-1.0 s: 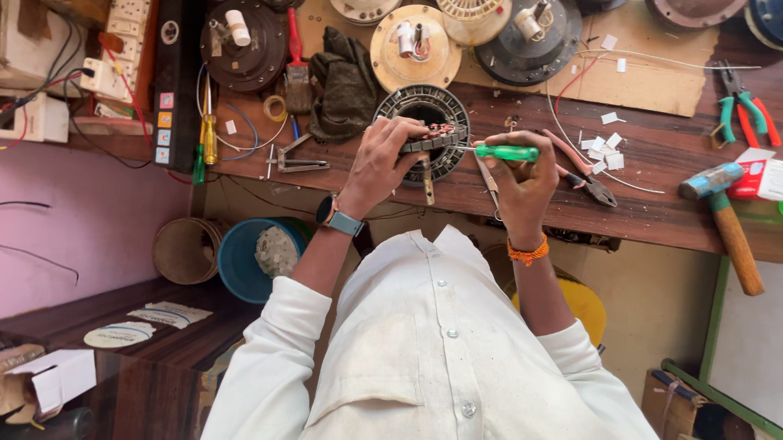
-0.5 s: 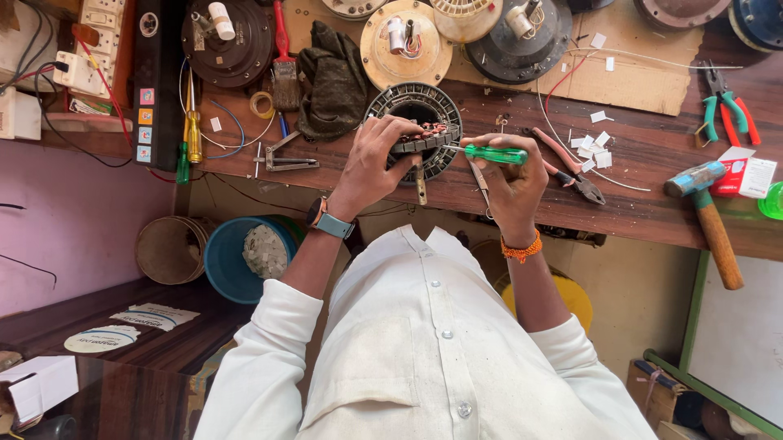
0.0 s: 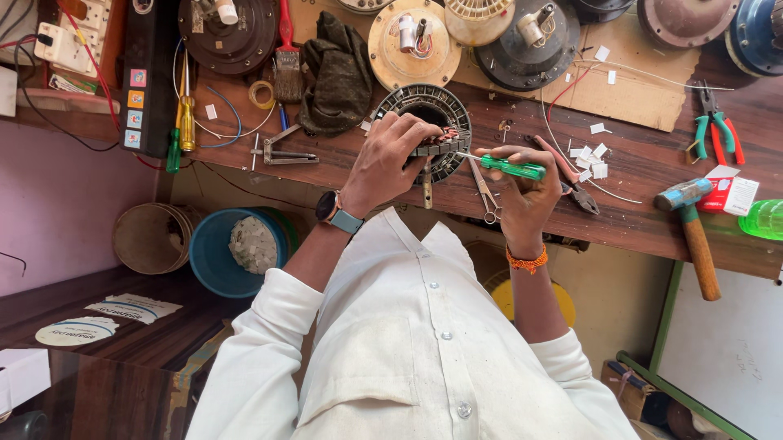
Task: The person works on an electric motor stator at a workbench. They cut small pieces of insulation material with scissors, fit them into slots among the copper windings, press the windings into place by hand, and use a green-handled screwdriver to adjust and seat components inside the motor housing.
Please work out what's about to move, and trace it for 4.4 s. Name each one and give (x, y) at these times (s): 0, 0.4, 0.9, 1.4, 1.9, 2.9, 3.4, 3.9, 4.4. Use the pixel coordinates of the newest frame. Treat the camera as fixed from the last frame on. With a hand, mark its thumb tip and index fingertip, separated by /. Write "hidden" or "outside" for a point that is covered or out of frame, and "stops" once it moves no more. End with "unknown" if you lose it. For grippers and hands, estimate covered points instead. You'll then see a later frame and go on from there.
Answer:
green-handled screwdriver: (507, 166) (507, 169) (477, 177) (468, 201) (524, 163) (513, 152) stops
copper-wound stator with shaft: (432, 145) (433, 148) (435, 148) (435, 151) (436, 149) (423, 163) (423, 160) stops
left hand: (425, 159)/(440, 133) (431, 162)/(442, 134) (425, 152)/(449, 131) (428, 156)/(450, 136) (438, 165)/(441, 137) (410, 179)/(428, 152) (423, 173)/(433, 147) (426, 175)/(439, 139) (417, 164)/(442, 144)
right hand: (493, 168)/(511, 158) (496, 170)/(515, 159) (469, 171)/(476, 163) (454, 189)/(464, 184) (519, 168)/(531, 139) (431, 177)/(429, 142) (426, 174)/(430, 139) (442, 179)/(449, 164) (444, 172)/(438, 173)

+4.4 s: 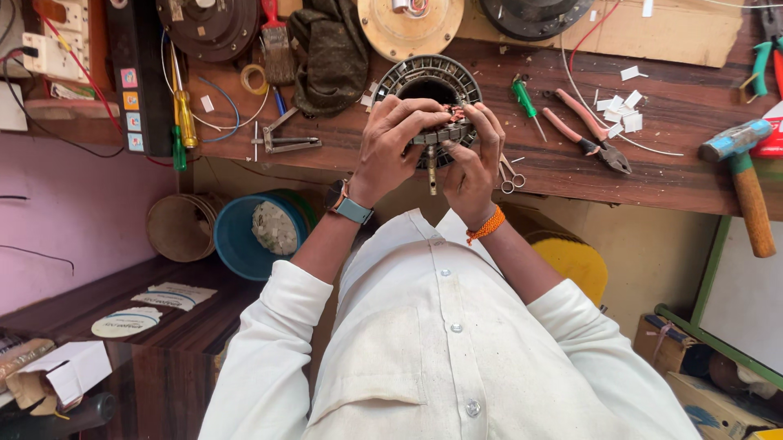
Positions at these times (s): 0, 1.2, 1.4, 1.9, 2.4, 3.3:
copper-wound stator with shaft: (434, 132) (484, 109) stops
left hand: (423, 137)/(447, 113) (387, 93)/(371, 57) (283, 121)/(289, 124) (384, 80)/(370, 67) (397, 88)/(412, 67) (390, 71)/(380, 56)
right hand: (454, 143)/(446, 144) (555, 194)/(545, 178) (526, 195)/(514, 182) (534, 211)/(521, 196) (547, 244)/(537, 228) (512, 198)/(503, 183)

